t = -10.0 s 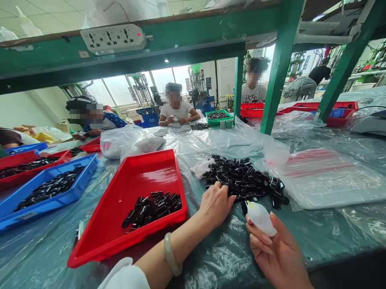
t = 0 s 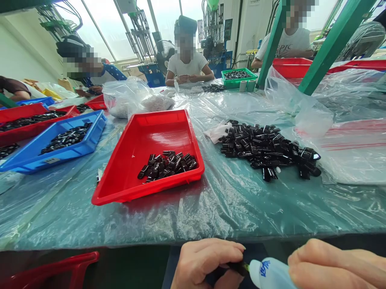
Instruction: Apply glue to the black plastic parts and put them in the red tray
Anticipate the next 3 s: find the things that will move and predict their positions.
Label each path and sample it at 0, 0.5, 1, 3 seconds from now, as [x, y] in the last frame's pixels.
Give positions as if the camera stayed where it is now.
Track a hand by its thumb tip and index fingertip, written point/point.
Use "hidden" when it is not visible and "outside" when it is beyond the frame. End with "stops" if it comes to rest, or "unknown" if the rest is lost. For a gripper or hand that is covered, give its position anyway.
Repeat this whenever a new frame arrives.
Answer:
small black plastic part: [238, 267] [197, 218] [165, 179] hidden

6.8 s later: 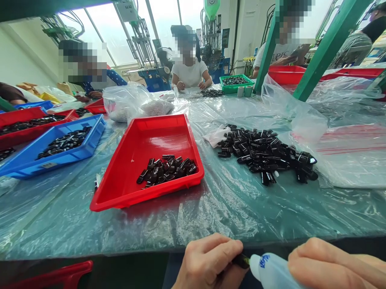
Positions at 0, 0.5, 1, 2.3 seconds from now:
white glue squeeze bottle with yellow-green nozzle: hidden hidden [301, 211] [297, 195]
small black plastic part: [241, 261] [240, 260] [192, 210] hidden
left hand: [237, 259]/[247, 251] [236, 256]/[247, 252] [201, 212]/[202, 202] [224, 182]/[233, 182]

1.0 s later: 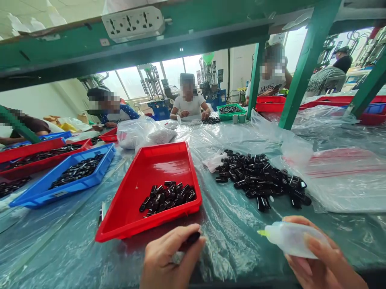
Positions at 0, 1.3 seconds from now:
white glue squeeze bottle with yellow-green nozzle: [293, 239] [291, 222]
left hand: [201, 240]/[201, 230] [224, 209]/[233, 208]
right hand: [301, 229]/[287, 223] [298, 217]/[283, 219]

